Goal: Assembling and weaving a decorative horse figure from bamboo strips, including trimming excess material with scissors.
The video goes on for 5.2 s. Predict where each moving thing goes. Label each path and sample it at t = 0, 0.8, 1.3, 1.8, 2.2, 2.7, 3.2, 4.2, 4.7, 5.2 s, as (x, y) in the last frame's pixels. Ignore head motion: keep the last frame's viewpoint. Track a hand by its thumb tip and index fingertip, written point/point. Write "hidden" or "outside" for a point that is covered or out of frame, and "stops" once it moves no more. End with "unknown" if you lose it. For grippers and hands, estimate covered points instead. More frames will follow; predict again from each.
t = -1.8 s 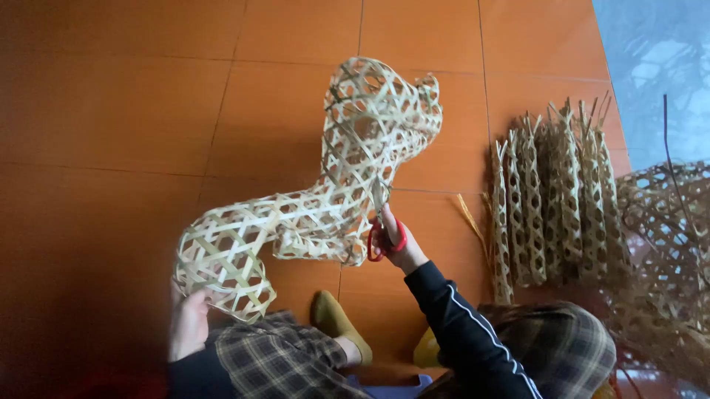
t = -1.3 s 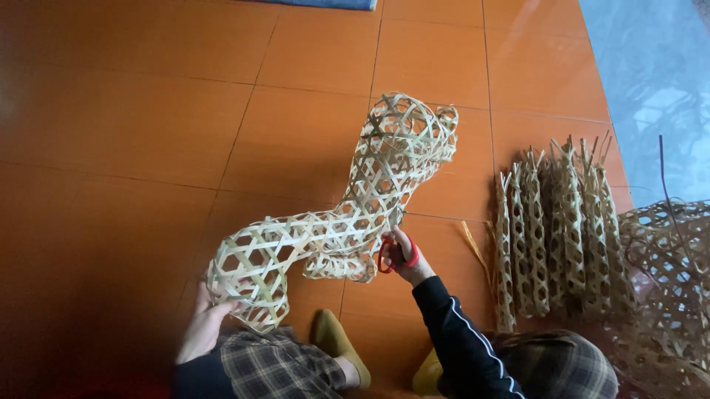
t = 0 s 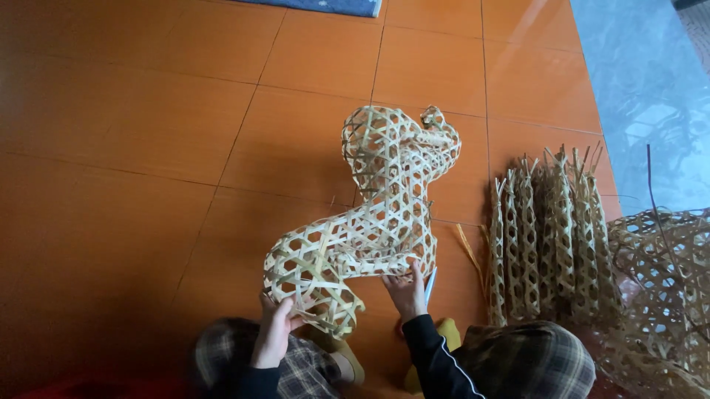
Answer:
woven bamboo horse figure: (377, 216) (344, 186) (343, 192) (355, 191) (384, 169) (391, 160) (387, 173) (442, 202) (383, 197) (328, 205)
second woven bamboo horse frame: (405, 249) (604, 206) hidden hidden hidden hidden hidden hidden hidden hidden
left hand: (289, 302)/(283, 286) (265, 291)/(279, 283) (291, 279)/(272, 260) (350, 276)/(306, 252) (398, 251)/(346, 211) (358, 212)/(332, 177) (389, 216)/(366, 167) (404, 243)/(395, 216) (390, 236)/(371, 218) (339, 245)/(310, 206)
right hand: (413, 263)/(409, 257) (554, 262)/(599, 266) unknown

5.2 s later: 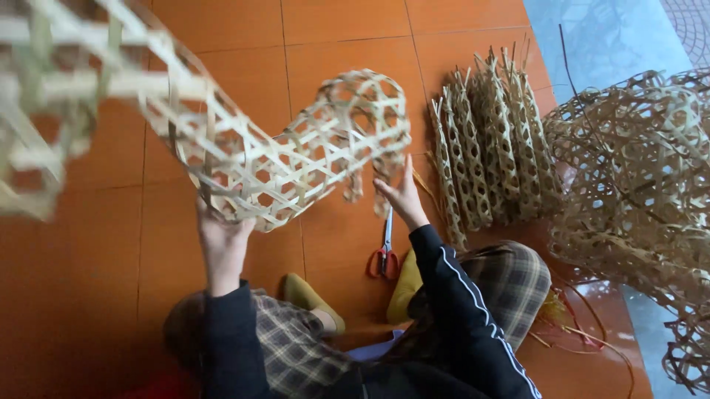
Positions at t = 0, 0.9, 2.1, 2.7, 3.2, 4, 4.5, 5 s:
woven bamboo horse figure: (244, 172) (443, 77) (454, 75) (435, 72) (247, 190) (281, 199) (266, 191) (237, 204)
woven bamboo leg tube: (446, 177) (446, 177) (446, 177) (446, 177) (446, 177) (446, 177) (435, 183) (407, 171)
left hand: (265, 212)/(217, 179) (307, 218)/(302, 197) (304, 220)/(297, 215) (317, 225)/(303, 197) (260, 236)/(232, 207) (282, 237)/(259, 210) (275, 226)/(235, 202) (249, 222)/(242, 226)
right hand: (368, 179)/(405, 153) (400, 163)/(388, 173) (405, 156)/(385, 185) (402, 165)/(394, 172) (358, 177)/(381, 152) (386, 173)/(400, 157) (437, 216)/(445, 221) (398, 202)/(397, 208)

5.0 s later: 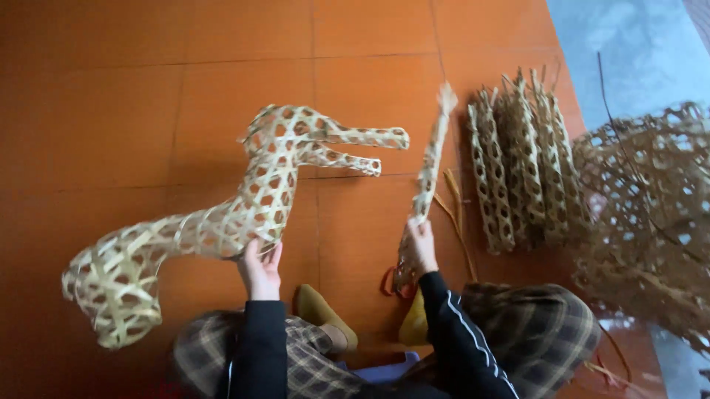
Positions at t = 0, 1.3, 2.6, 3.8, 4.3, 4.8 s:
woven bamboo horse figure: (244, 216) (376, 212) (283, 197) (217, 189) (241, 188) (241, 183)
woven bamboo leg tube: (425, 194) (305, 298) (342, 291) (370, 275) (380, 268) (403, 272)
left hand: (256, 237)/(248, 239) (327, 258)/(326, 246) (294, 238)/(291, 231) (259, 232)/(207, 215) (267, 236)/(218, 210) (271, 235)/(233, 217)
right hand: (411, 222)/(410, 227) (327, 264)/(309, 272) (320, 240)/(321, 264) (302, 240)/(311, 257) (309, 237)/(318, 246) (303, 230)/(313, 234)

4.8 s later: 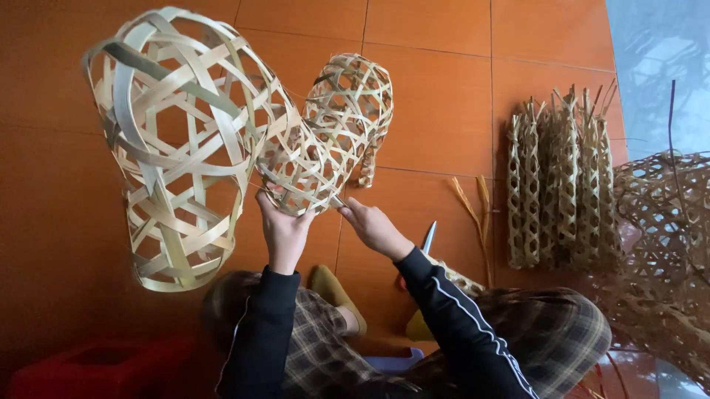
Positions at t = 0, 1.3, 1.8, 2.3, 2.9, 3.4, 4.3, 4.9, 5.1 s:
woven bamboo leg tube: (433, 264) (431, 263) (432, 259) (415, 259) (408, 270) (401, 267) (388, 262) (392, 261) (375, 260)
right hand: (339, 209)/(348, 216) (339, 207)/(346, 210) (338, 203)/(349, 205) (338, 206)/(346, 198) (336, 208)/(340, 199) stops

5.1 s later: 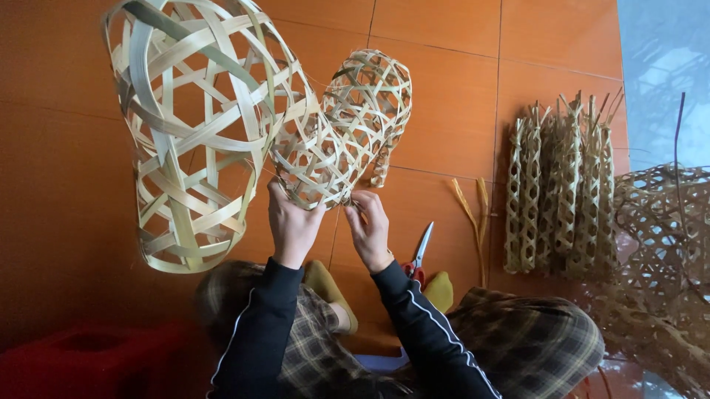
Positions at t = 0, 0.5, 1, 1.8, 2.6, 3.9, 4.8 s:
woven bamboo horse figure: (305, 150) (306, 151) (302, 148) (303, 146) (306, 145) (321, 147) (326, 138)
woven bamboo leg tube: (383, 253) (363, 254) (395, 251) (373, 247) (382, 278) (372, 249) (381, 216)
left hand: (317, 206)/(290, 178) (319, 210)/(294, 183) (316, 206)/(289, 180) (315, 206)/(291, 177) (321, 205)/(295, 178) (336, 204)/(306, 179) (349, 194)/(316, 170)
right hand: (347, 205)/(351, 193) (343, 198)/(354, 199) (346, 212)/(346, 188) (347, 211)/(351, 216) (342, 216)/(354, 204) (345, 216)/(358, 198) (353, 202)/(368, 195)

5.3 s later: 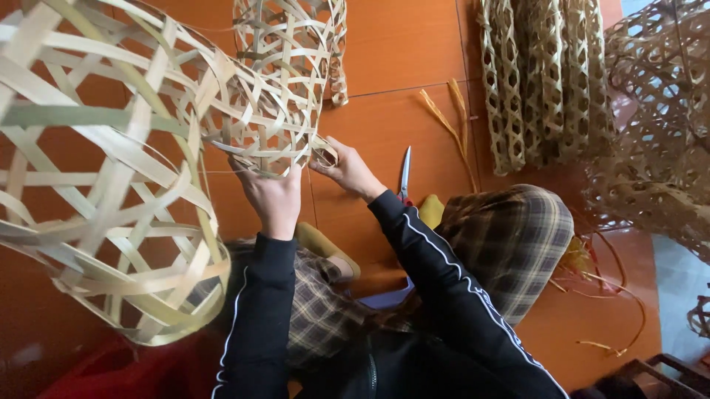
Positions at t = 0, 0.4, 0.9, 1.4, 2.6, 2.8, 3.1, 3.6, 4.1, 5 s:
woven bamboo horse figure: (238, 105) (236, 113) (235, 117) (305, 143) (295, 150) (302, 152) (319, 162) (323, 193) stops
woven bamboo leg tube: (331, 161) (330, 170) (329, 251) (339, 243) (339, 246) (338, 239) (356, 249) (379, 316) stops
orange tying strips: (459, 135) (459, 135) (459, 135) (459, 135) (461, 146) (481, 126) (587, 72) (319, 193) (429, 265) (338, 230)
left hand: (289, 170)/(235, 152) (288, 172)/(231, 152) (247, 161)/(228, 151) (286, 175)/(283, 178) (289, 177)/(271, 185) (304, 175)/(286, 178) (322, 180)/(304, 185) (357, 186)/(357, 183) (252, 176)/(263, 175) (375, 227)/(371, 208)
right hand: (303, 168)/(320, 158) (304, 182)/(317, 144) (300, 232)/(297, 180) (311, 209)/(317, 192) (464, 170)/(470, 171) (479, 160)/(483, 159) (556, 94)/(546, 88) (355, 201)/(356, 221) (660, 190)/(655, 193) (374, 241)/(378, 238)

